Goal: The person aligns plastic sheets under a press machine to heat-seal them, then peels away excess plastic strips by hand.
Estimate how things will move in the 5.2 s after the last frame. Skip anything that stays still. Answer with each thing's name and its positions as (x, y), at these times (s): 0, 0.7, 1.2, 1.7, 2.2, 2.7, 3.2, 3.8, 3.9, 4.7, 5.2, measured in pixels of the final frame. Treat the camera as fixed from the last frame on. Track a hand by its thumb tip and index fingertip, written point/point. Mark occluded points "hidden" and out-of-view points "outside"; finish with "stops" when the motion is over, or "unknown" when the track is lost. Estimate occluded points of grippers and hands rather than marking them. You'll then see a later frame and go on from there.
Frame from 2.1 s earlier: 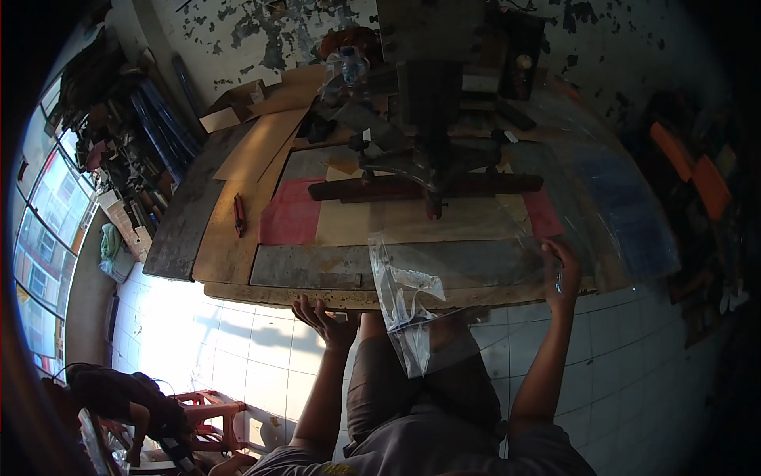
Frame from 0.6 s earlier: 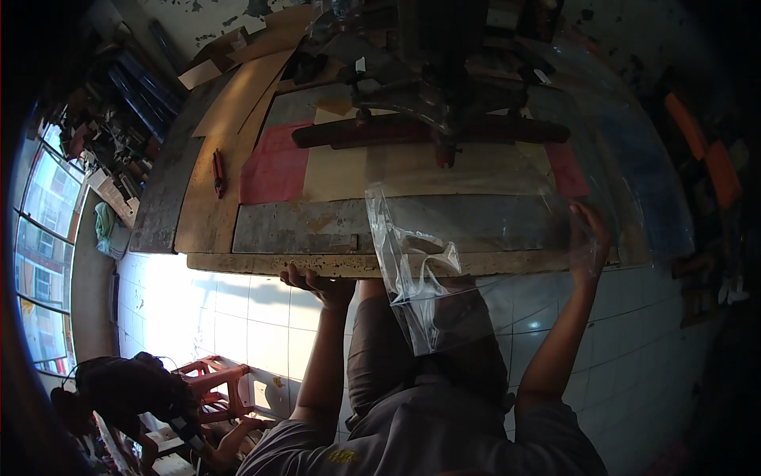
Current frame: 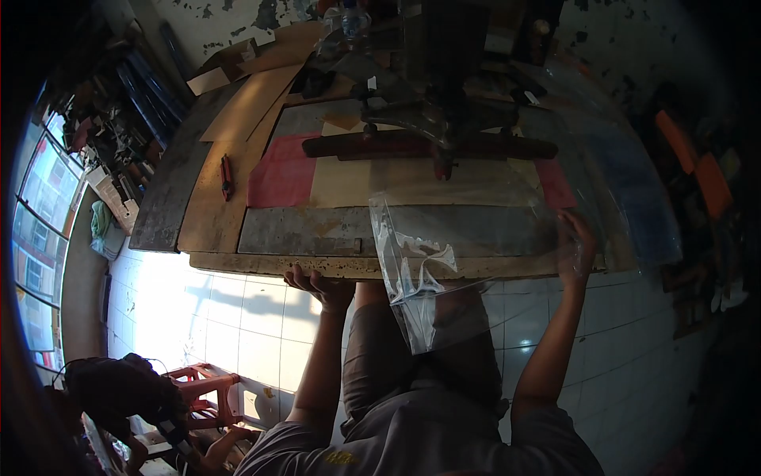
clear plastic sheet: (470, 256) (470, 256) (471, 304) (451, 288) (455, 286) (464, 289) (471, 283) (176, 471) outside hidden hidden
left hand: (352, 263)/(312, 268) (330, 292)/(317, 273) (398, 249)/(381, 220) (373, 211)/(375, 216) (378, 213)/(380, 210) (377, 214)/(379, 228) (385, 234)/(384, 233) (146, 468)/(144, 456) outside (308, 306)/(273, 301) (393, 280)/(389, 263)
right hand: (560, 218)/(561, 211) (575, 235)/(551, 226) (570, 308)/(558, 253) (551, 237)/(545, 229) (557, 237)/(548, 237) (559, 235)/(551, 232) (558, 232)/(547, 229) (549, 238)/(537, 236) (547, 238)/(536, 235) (543, 242)/(535, 235) (509, 287)/(533, 269)

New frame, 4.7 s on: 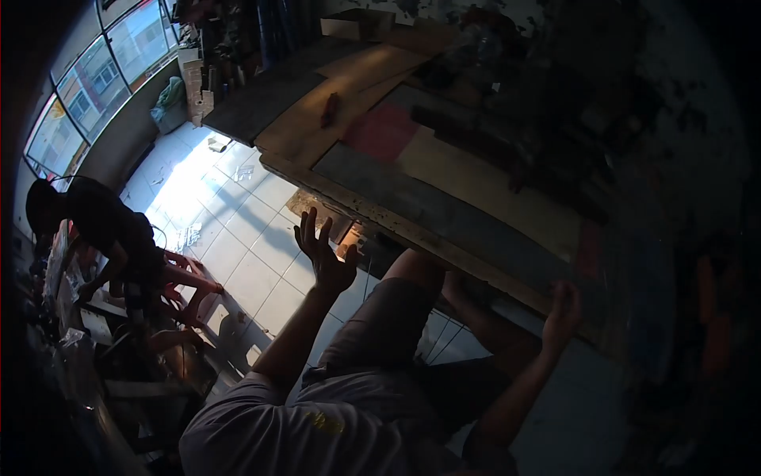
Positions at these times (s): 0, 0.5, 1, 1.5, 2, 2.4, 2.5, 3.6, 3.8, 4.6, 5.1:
clear plastic sheet: hidden hidden hidden hidden hidden hidden hidden hidden (655, 312) (642, 318) (588, 317)
left hand: (352, 239)/(329, 217) (431, 257)/(436, 241) stops
right hand: (563, 287)/(558, 281) (518, 314)/(544, 309) stops

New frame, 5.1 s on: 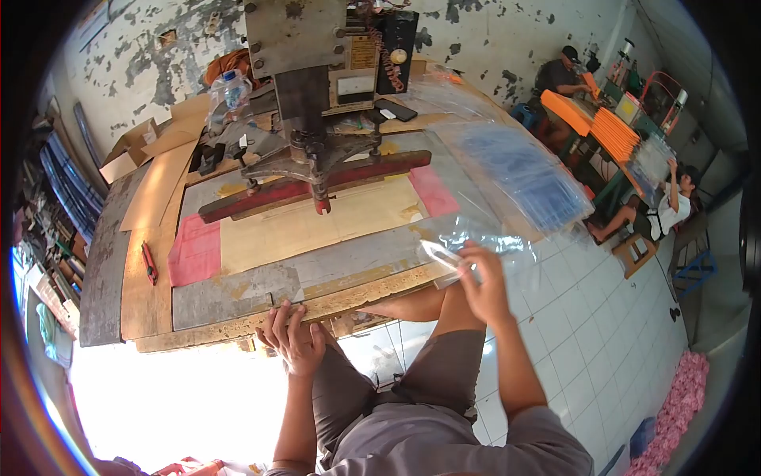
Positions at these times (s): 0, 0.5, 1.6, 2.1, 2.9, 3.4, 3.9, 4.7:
clear plastic sheet: (476, 248) (436, 278) (433, 279) (439, 289) (406, 304) (381, 307) (458, 344) (392, 353)
left hand: (312, 324)/(300, 309) (412, 298)/(416, 271) (416, 301)/(416, 276) (407, 286)/(408, 274) (245, 341)/(283, 326) (394, 346)/(379, 310) (365, 382)/(366, 371) (321, 333)/(357, 333)
right hand: (461, 269)/(466, 264) (417, 310)/(421, 271) (458, 278)/(455, 253) (488, 277)/(480, 260) (551, 275)/(545, 268) (559, 274)/(553, 265) (602, 299)/(601, 281) (425, 384)/(443, 325)

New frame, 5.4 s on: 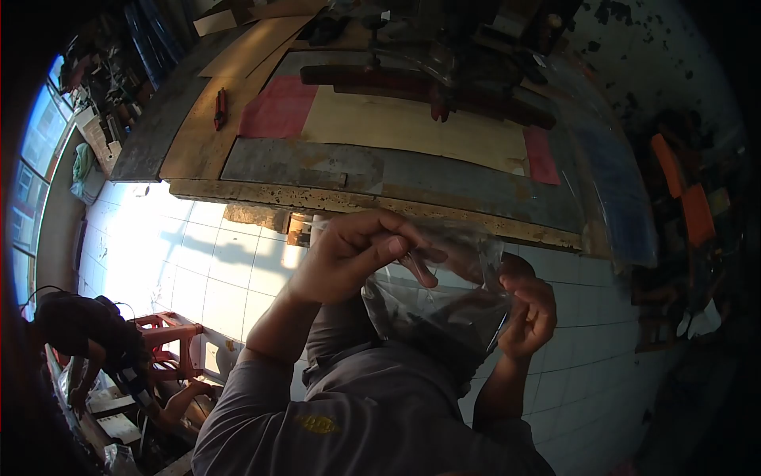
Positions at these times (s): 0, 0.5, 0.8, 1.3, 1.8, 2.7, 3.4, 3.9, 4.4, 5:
clear plastic sheet: (438, 286) (427, 271) (432, 292) (454, 303) (457, 291) (441, 235) (494, 189) (497, 266) (515, 292) (495, 293)
left hand: (397, 243)/(423, 243) (449, 286)/(469, 266) (451, 290)/(472, 271) (453, 289)/(461, 254) (401, 262)/(392, 248) (359, 172)/(352, 166) (475, 329)/(470, 279) (412, 279)/(446, 305) (389, 263)/(444, 270) (345, 337)/(408, 230)
right hand: (515, 290)/(513, 291) (493, 290)/(503, 244) (462, 285)/(468, 256) (480, 276)/(483, 254) (527, 249)/(525, 248) (540, 177)/(530, 183) (599, 198)/(590, 183) (602, 226)/(599, 208) (652, 292)/(652, 277) (642, 275)/(640, 257)

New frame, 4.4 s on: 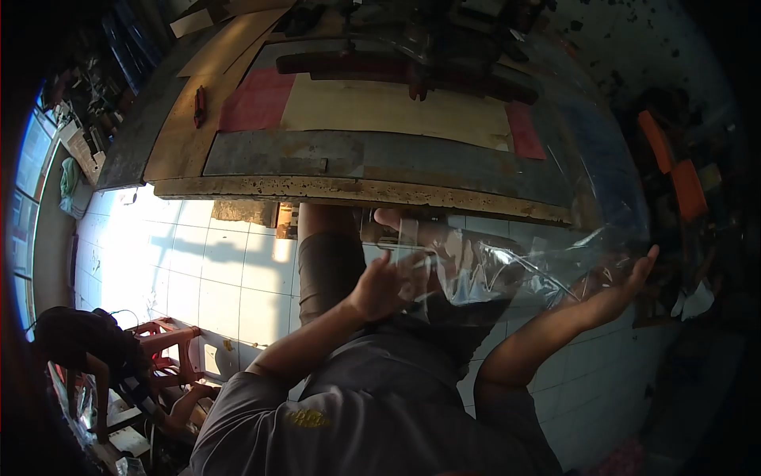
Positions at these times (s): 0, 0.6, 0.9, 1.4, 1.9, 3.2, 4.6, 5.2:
clear plastic sheet: (505, 268) (484, 268) (462, 299) (493, 262) (412, 279) (442, 289) (447, 262) (432, 246)
left hand: (375, 245)/(432, 249) (333, 322)/(391, 209) (432, 341)/(454, 287) (435, 294)/(443, 289) (355, 257)/(384, 233) (473, 267)/(485, 251) (389, 243)/(381, 215) (358, 214)/(345, 196)
right hand: (647, 262)/(646, 247) (636, 244)/(633, 227) (620, 240)/(618, 224) (602, 251)/(612, 242) (524, 335)/(556, 270) (476, 271)/(489, 242) (503, 235)/(506, 229) (545, 202)/(534, 205)

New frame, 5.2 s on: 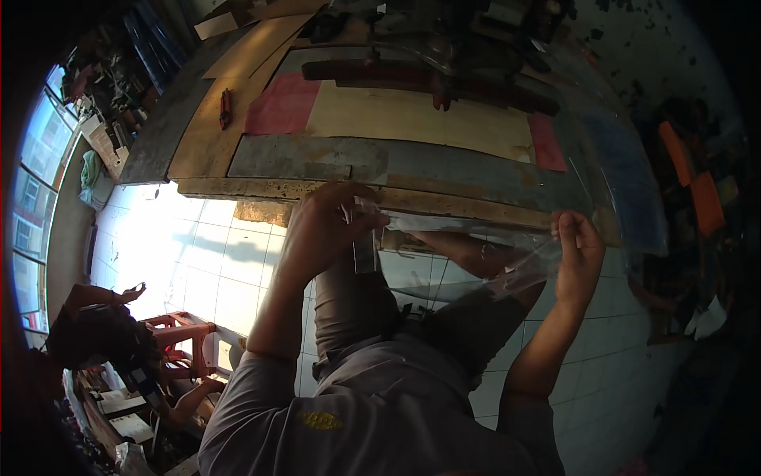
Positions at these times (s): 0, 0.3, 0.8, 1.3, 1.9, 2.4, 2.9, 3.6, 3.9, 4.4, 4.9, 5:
clear plastic sheet: (452, 256) (458, 246) (448, 231) (448, 223) (447, 227) (425, 233) (439, 240) stops
left hand: (380, 222)/(369, 203) (386, 196)/(378, 175) (382, 172)/(382, 150) (386, 180)/(388, 155) (381, 166)/(384, 154) (411, 192)/(414, 181) (421, 190)/(423, 177) (427, 195)/(423, 190) (430, 189)/(430, 182) (436, 197)/(434, 194) stops
right hand: (564, 215)/(554, 218) (563, 207)/(552, 211) (536, 182)/(529, 183) (540, 180)/(533, 183) (539, 182)/(531, 183) (440, 212)/(446, 182) (459, 211)/(458, 206) (459, 221)/(460, 210) (458, 222)/(458, 208) (459, 216)/(463, 187) (461, 205)/(463, 190) (459, 206)/(461, 189)

